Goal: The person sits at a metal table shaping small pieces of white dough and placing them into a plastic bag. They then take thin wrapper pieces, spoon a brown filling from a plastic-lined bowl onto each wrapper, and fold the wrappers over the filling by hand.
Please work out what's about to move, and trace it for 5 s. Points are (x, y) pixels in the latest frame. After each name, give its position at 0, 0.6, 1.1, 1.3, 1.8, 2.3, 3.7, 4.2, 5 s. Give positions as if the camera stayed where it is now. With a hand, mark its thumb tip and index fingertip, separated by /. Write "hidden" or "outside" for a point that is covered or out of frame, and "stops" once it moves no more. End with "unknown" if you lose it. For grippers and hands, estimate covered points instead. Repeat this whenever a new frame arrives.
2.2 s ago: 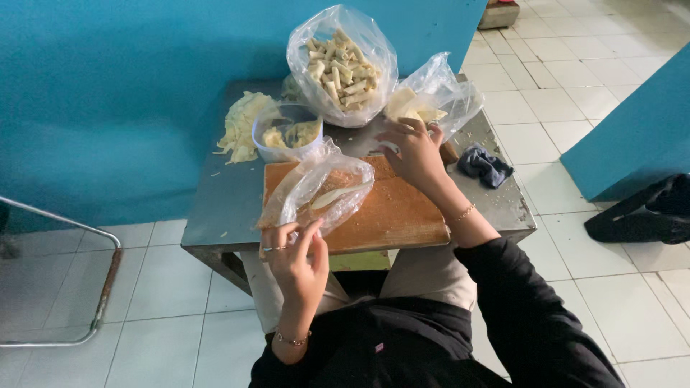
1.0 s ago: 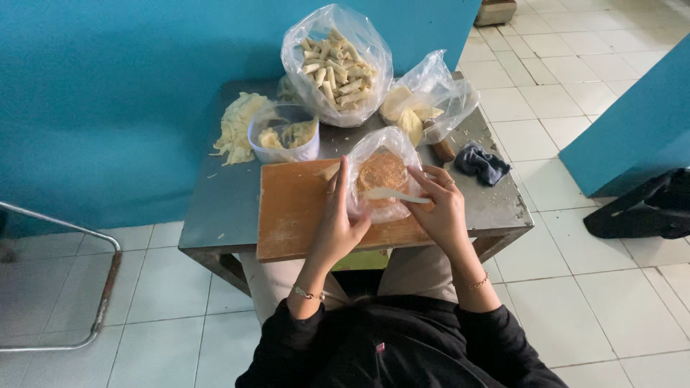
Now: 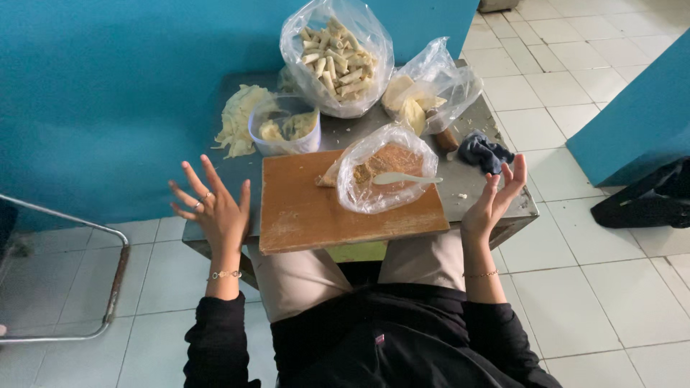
left hand: (246, 182)/(203, 160) (253, 183)/(215, 159) (259, 183)/(215, 155) (260, 185)/(224, 155) (245, 184)/(216, 170) (346, 182)/(329, 159) (361, 187)/(343, 165) (358, 168)/(352, 170) (358, 175)/(348, 156)
right hand: (496, 176)/(520, 157) (462, 169)/(489, 142) (454, 169)/(478, 139) (451, 171)/(471, 140) (444, 169)/(457, 141) (551, 172)/(565, 141) (644, 290)/(623, 201) (612, 263)/(615, 209) (452, 147)/(450, 129)

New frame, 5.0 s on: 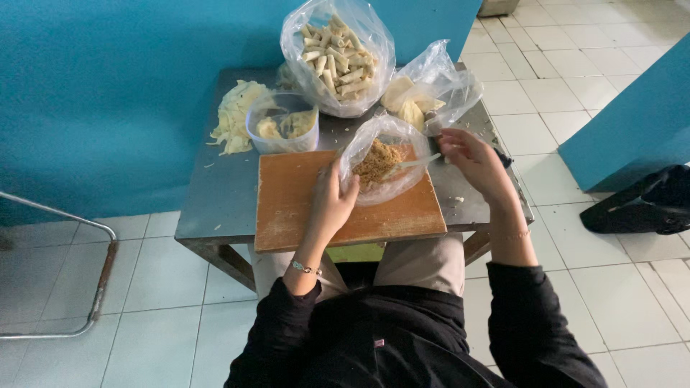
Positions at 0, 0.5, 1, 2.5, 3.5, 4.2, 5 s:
plastic-lined bowl of brown filling: (384, 161) (371, 155) (376, 160) stops
small stack of pale wrappers: (410, 114) (410, 114) (408, 110) (363, 235) (359, 250) (364, 257) (292, 260)
left hand: (355, 175)/(345, 155) (333, 147)/(332, 135) (340, 191)/(310, 160) (361, 260)/(361, 247) (359, 262)/(352, 259) (358, 263)/(351, 262) (267, 256)/(272, 255)
right hand: (450, 150)/(448, 132) (397, 170)/(410, 141) (400, 123)/(419, 113) (376, 263)/(374, 251) (376, 256)/(379, 247) (376, 245)/(377, 238) (415, 211)/(409, 211)

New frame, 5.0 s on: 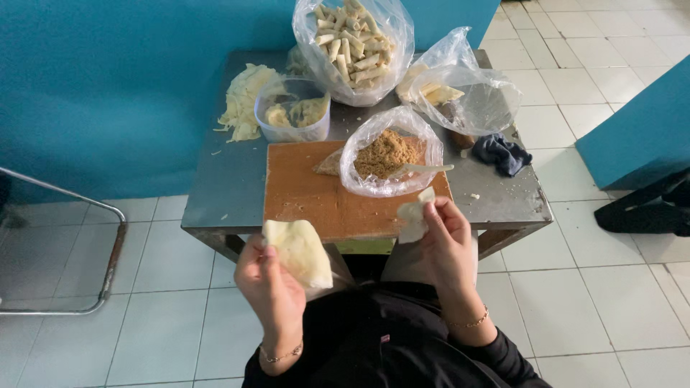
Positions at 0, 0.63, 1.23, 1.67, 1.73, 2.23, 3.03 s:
white plastic spoon: (420, 169) (420, 169) (420, 169) (401, 164) (399, 163) (404, 156) (379, 193)
small stack of pale wrappers: (299, 253) (351, 230) (451, 102) stops
single thin wrapper: (414, 217) (334, 207) (345, 218) (345, 218) (346, 218) (347, 217) (339, 220)
left hand: (274, 247)/(278, 246) (335, 238)/(338, 233) (337, 227)/(327, 217) (330, 224)/(316, 220) (330, 222)/(319, 219) (332, 221)/(328, 210) (320, 224)/(312, 211)
right hand: (427, 206)/(421, 206) (372, 224)/(357, 214) (446, 147)/(451, 120) (433, 160)/(420, 153) (430, 155)/(416, 150) (428, 151)/(420, 145) (412, 183)/(406, 176)

